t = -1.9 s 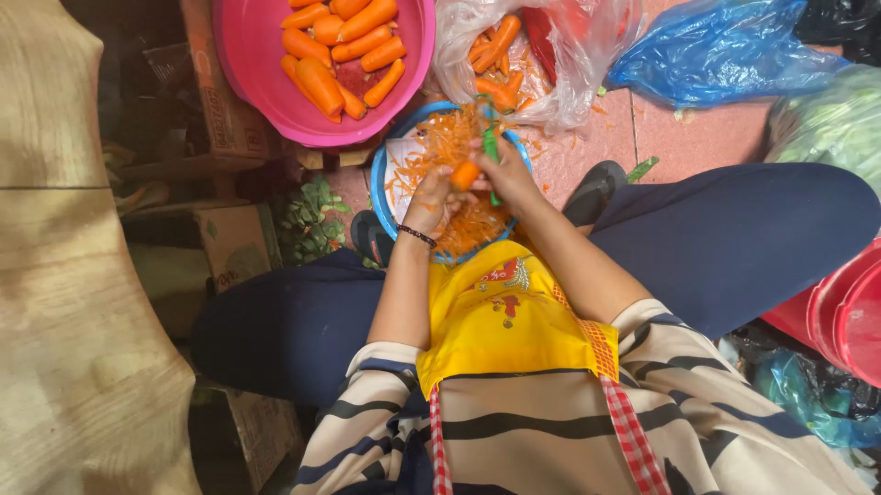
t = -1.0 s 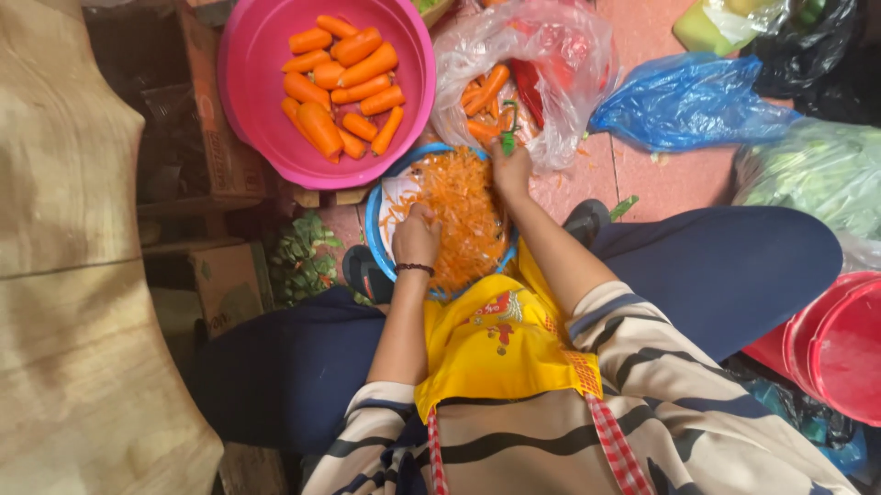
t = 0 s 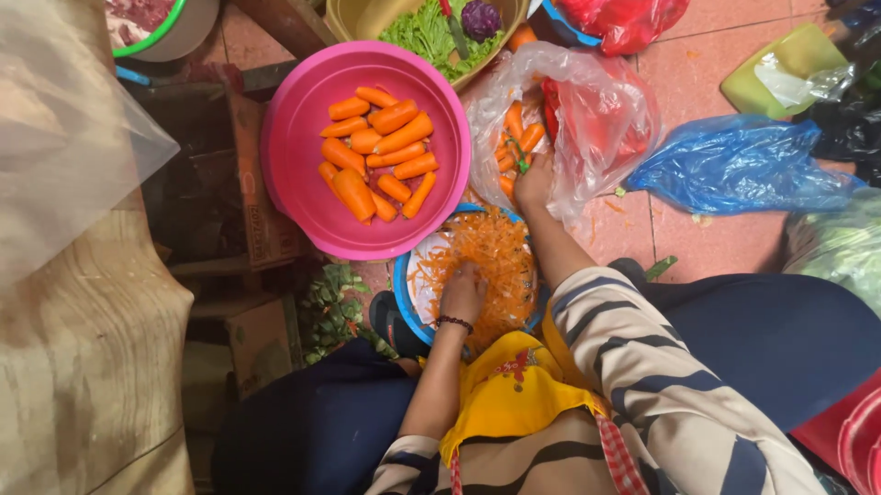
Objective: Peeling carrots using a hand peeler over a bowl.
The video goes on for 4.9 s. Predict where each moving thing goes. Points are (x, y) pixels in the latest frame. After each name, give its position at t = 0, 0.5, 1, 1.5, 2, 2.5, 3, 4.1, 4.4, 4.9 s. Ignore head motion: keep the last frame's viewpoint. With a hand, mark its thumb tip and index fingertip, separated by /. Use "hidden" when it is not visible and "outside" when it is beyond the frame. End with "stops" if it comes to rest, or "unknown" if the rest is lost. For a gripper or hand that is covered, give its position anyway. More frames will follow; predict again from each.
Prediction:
green hand peeler: (519, 155) (556, 120) (598, 169) (569, 226) (502, 250) (493, 259) (503, 249) (474, 277) (474, 278) (449, 320)
long carrot with a bulbous end: (513, 124) (513, 124) (523, 188) (517, 252) (473, 260) (453, 258) (470, 277) (451, 303) (445, 298) (442, 284)
clear plastic bag of carrots: (559, 127) (558, 134) (567, 272) stops
left hand: (485, 283)/(477, 271) (485, 280)/(479, 269) (498, 251)/(456, 216) (497, 270)/(505, 254) (444, 276)/(460, 274) (430, 281)/(441, 277) (478, 319)/(466, 300) (457, 351)/(442, 327) (449, 345)/(440, 324) (446, 333)/(442, 313)
right hand: (522, 170)/(531, 157) (545, 140)/(553, 141) (574, 191)/(581, 206) (539, 234)/(538, 242) (511, 273)/(513, 258) (503, 281)/(506, 278) (490, 262)/(492, 264) (486, 296)/(494, 294) (485, 296)/(493, 296) (466, 330)/(469, 326)

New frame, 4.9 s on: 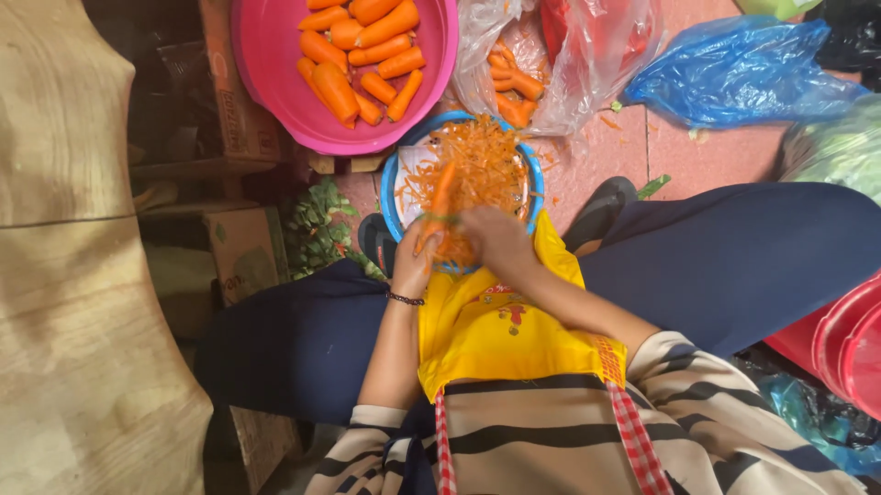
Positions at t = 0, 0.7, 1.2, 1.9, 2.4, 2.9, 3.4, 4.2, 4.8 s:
green hand peeler: (445, 220) (434, 223) (469, 169) (457, 184) (445, 200) (429, 224) (497, 159) (468, 165) (471, 158)
long carrot with a bulbous end: (439, 201) (433, 205) (438, 212) (435, 220) (426, 218) (427, 210) (471, 221) (432, 205) (442, 216)
left hand: (443, 235)/(439, 218) (452, 243)/(423, 205) (448, 247)/(432, 217) (412, 229)/(425, 218) (400, 226)/(416, 211) (396, 225)/(410, 213) (488, 265)/(463, 223) (444, 238)/(433, 225) (441, 249)/(436, 226)
right hand: (462, 228)/(465, 226) (450, 236)/(453, 227) (480, 189)/(488, 190) (472, 203)/(475, 207) (460, 216)/(465, 214) (445, 232)/(450, 226) (472, 185)/(484, 176) (482, 186)/(488, 187) (482, 178)/(491, 178)

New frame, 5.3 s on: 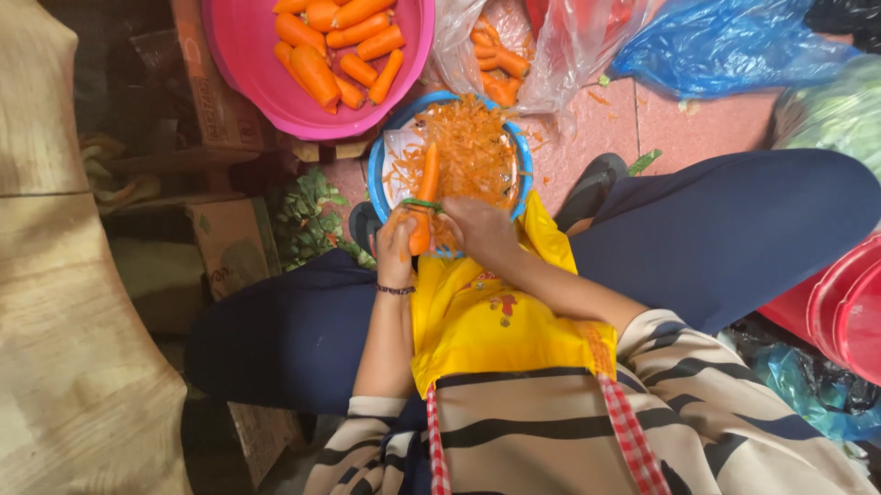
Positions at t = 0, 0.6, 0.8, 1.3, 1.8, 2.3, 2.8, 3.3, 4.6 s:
green hand peeler: (424, 205) (444, 183) (462, 144) (428, 201) (458, 199) (490, 152) (498, 212) (489, 131) (450, 177)
long carrot with a bulbous end: (425, 194) (423, 204) (430, 206) (428, 207) (428, 216) (496, 235) (493, 232) (460, 181) (443, 181)
left hand: (417, 220)/(421, 208) (399, 214)/(418, 203) (403, 220)/(418, 208) (409, 222)/(419, 210) (398, 213)/(388, 207) (419, 206)/(419, 197) (425, 202)/(422, 200) (456, 211)/(447, 196) (426, 208)/(429, 202)
right hand: (442, 218)/(450, 216) (454, 199)/(460, 194) (477, 165)/(480, 162) (444, 211)/(454, 210) (449, 220)/(455, 207) (479, 169)/(489, 158) (525, 235)/(521, 216) (493, 149)/(495, 139) (467, 189)/(477, 198)

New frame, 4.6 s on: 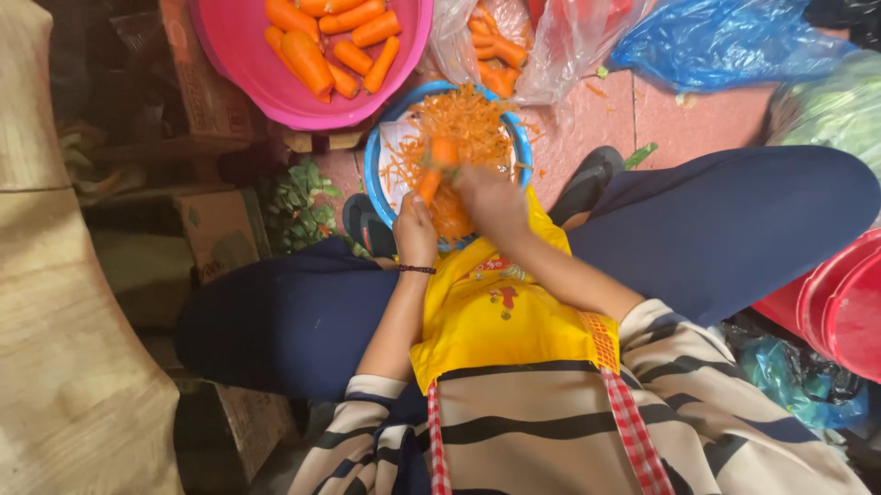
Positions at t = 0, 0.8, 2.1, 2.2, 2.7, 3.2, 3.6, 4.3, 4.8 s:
green hand peeler: (443, 166) (432, 170) (440, 160) (424, 186) (432, 177) (459, 143) (446, 153) (449, 153) (436, 168)
long carrot with a bulbous end: (435, 170) (425, 174) (423, 182) (424, 178) (428, 189) (427, 185) (427, 182) (428, 184) (423, 189)
left hand: (418, 199)/(421, 192) (402, 199)/(416, 186) (432, 203)/(414, 193) (433, 198)/(416, 189) (437, 201)/(417, 189) (436, 199)/(421, 185) (434, 199)/(417, 186) (414, 195)/(420, 187) (403, 191)/(422, 191)
right hand: (461, 179)/(470, 189) (447, 185)/(455, 178) (453, 176)/(457, 175) (443, 195)/(450, 191) (452, 189)/(462, 195) (472, 160)/(482, 167) (463, 171)/(473, 179) (464, 168)/(477, 174) (459, 187)/(467, 186)

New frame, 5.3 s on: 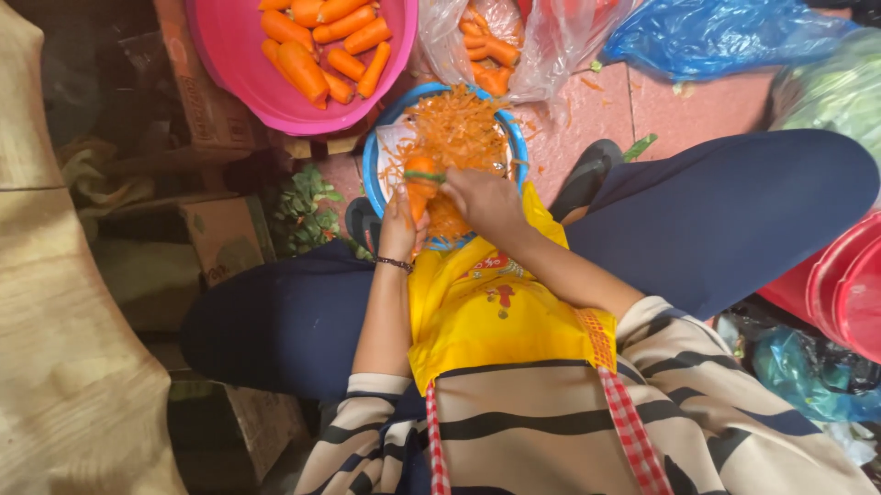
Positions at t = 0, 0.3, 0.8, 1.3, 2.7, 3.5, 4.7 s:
green hand peeler: (427, 176) (427, 175) (423, 175) (438, 158) (442, 141) (423, 170) (431, 150)
left hand: (397, 184)/(421, 200) (394, 184)/(421, 211) (396, 186)/(430, 191) (395, 190)/(416, 193) (438, 197)/(422, 191) (410, 192)/(434, 189) (401, 194)/(427, 205)
right hand: (443, 189)/(457, 190) (443, 189)/(455, 190) (441, 185)/(454, 189) (454, 170)/(467, 171) (455, 160)/(468, 165) (439, 183)/(451, 183) (446, 164)/(453, 160)

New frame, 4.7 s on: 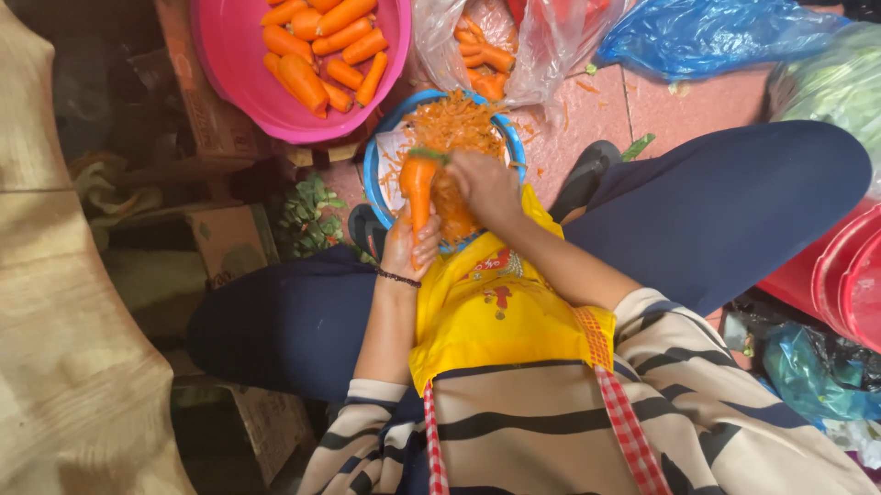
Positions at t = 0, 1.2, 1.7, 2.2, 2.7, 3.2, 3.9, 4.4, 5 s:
green hand peeler: (431, 155) (434, 155) (452, 132) (467, 126) (431, 196) (461, 173) (472, 136) (448, 154) (420, 172)
long carrot with a bulbous end: (417, 197) (420, 189) (429, 179) (428, 184) (437, 220) (453, 174) (442, 170) (435, 160) (411, 162)
left hand: (403, 199)/(429, 209) (403, 197)/(420, 198) (423, 197)/(427, 193) (421, 202)/(418, 199) (408, 209)/(419, 212) (423, 191)/(438, 190) (429, 188)/(441, 189) (466, 202)/(436, 173) (383, 189)/(404, 177)
right hand: (446, 168)/(453, 165) (451, 171)/(456, 164) (468, 153)/(472, 153) (482, 145)/(488, 148) (444, 240)/(440, 199) (449, 164)/(445, 161) (456, 150)/(470, 143) (436, 166)/(450, 164) (434, 188)/(445, 185)

